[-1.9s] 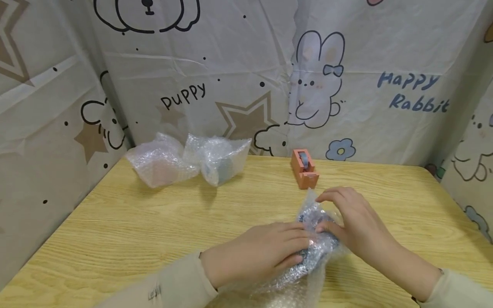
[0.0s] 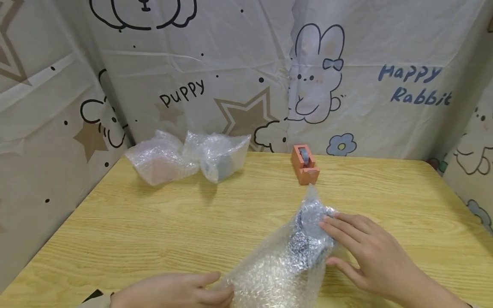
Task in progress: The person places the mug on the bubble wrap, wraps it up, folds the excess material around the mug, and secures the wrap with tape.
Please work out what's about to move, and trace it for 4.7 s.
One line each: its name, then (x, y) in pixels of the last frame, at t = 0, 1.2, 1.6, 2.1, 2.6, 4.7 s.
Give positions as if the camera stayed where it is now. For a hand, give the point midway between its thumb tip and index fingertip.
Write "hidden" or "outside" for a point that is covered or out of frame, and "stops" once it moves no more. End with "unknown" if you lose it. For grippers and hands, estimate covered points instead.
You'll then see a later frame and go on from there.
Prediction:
blue mug in bubble wrap: (305, 248) (314, 240) (314, 239) (316, 241) (320, 231) (325, 234)
left hand: outside (300, 213) (316, 196) (311, 212) (311, 230) (310, 231)
right hand: (314, 238) (315, 234) (318, 236) (315, 236) (324, 227) (304, 185)

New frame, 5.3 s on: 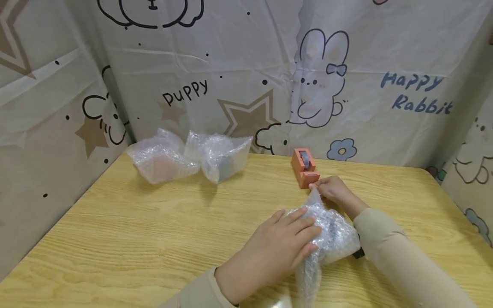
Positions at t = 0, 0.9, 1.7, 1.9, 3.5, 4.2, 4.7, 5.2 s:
right hand: (304, 188) (319, 192) (315, 210) (317, 214) unknown

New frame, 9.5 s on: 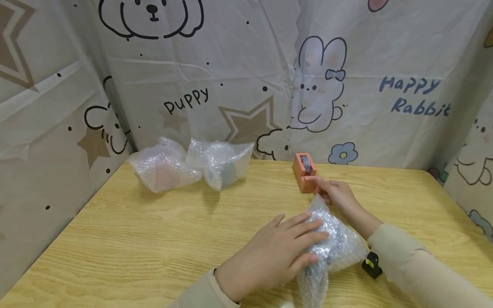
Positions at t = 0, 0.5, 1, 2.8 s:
right hand: (308, 185) (305, 191) (311, 197) unknown

